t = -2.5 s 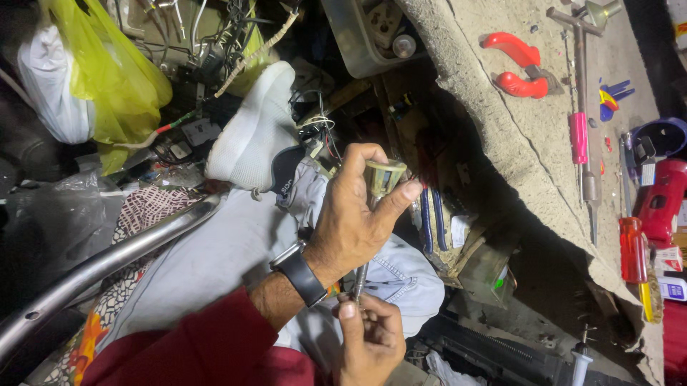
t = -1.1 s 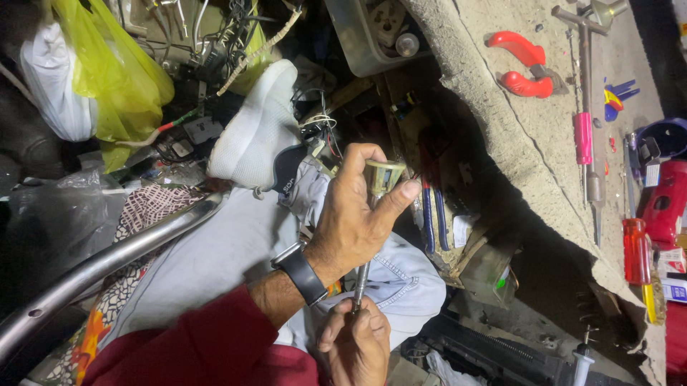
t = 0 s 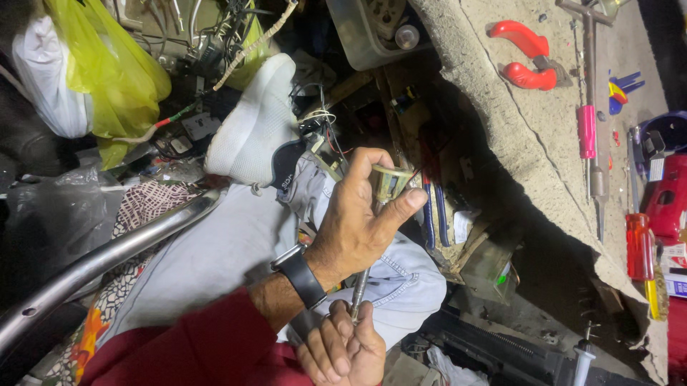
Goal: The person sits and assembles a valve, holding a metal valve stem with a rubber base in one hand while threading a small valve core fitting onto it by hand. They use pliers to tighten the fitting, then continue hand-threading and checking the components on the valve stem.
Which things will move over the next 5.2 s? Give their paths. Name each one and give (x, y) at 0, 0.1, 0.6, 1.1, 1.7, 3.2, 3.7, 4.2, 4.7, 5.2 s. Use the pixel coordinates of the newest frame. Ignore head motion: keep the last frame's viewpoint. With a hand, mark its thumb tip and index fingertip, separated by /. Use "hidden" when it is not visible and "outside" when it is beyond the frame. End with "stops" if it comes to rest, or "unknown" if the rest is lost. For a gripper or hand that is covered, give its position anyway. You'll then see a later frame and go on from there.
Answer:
metal valve stem with beige conical base: (390, 188) (392, 188) (392, 190) (393, 220) (391, 245) (392, 265) (388, 268) (393, 258) (367, 192) (362, 190)
left hand: (420, 195)/(396, 172) (422, 197)/(399, 174) (422, 201)/(400, 176) (411, 246)/(411, 211) (389, 280)/(397, 244) (385, 304)/(388, 269) (385, 304)/(392, 270) (395, 288)/(397, 243) (386, 202)/(368, 175) (387, 200)/(369, 175)
right hand: (371, 303)/(346, 329) (370, 303)/(348, 333) (361, 307)/(331, 333) (416, 297)/(432, 275) (407, 270)/(395, 256) (394, 289)/(396, 280) (396, 294)/(405, 278) (415, 291)/(417, 274) (309, 330)/(323, 310) (332, 326)/(315, 322)

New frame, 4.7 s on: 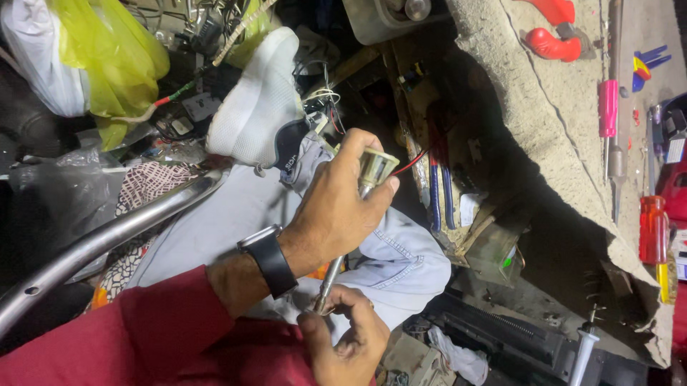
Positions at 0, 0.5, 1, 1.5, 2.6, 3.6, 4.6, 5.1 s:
metal valve stem with beige conical base: (374, 172) (368, 169) (380, 183) (391, 207) (386, 230) (388, 235) (393, 238) (361, 170)
left hand: (393, 181)/(375, 153) (395, 179)/(376, 153) (401, 200)/(389, 171) (395, 230)/(401, 195) (383, 262)/(397, 224) (383, 266)/(396, 233) (383, 266)/(393, 228) (388, 175)/(364, 151)
right hand: (313, 310)/(327, 290) (337, 306)/(319, 302) (352, 305)/(364, 261) (397, 241)/(395, 223) (404, 262)/(407, 247) (433, 264)/(435, 249) (406, 268)/(420, 252) (324, 311)/(330, 292)

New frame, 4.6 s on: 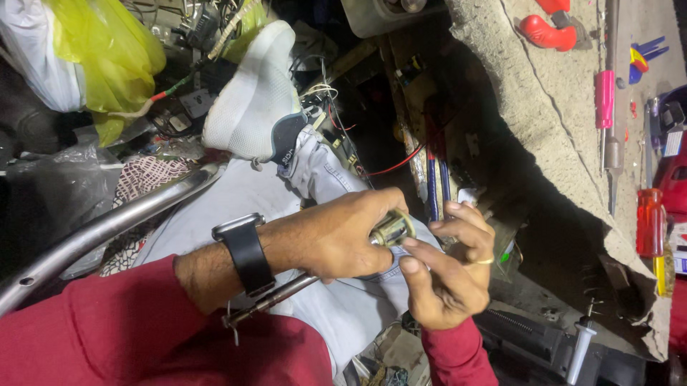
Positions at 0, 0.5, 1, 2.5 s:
metal valve stem with beige conical base: (390, 231) (358, 163) (363, 169) (385, 218)
left hand: (380, 258)/(390, 221) (384, 167)/(361, 144) (387, 176)/(368, 154) (382, 246)/(397, 212)
right hand: (403, 260)/(416, 244) (322, 305)/(328, 286) (345, 322)/(362, 266) (413, 310)/(405, 231)

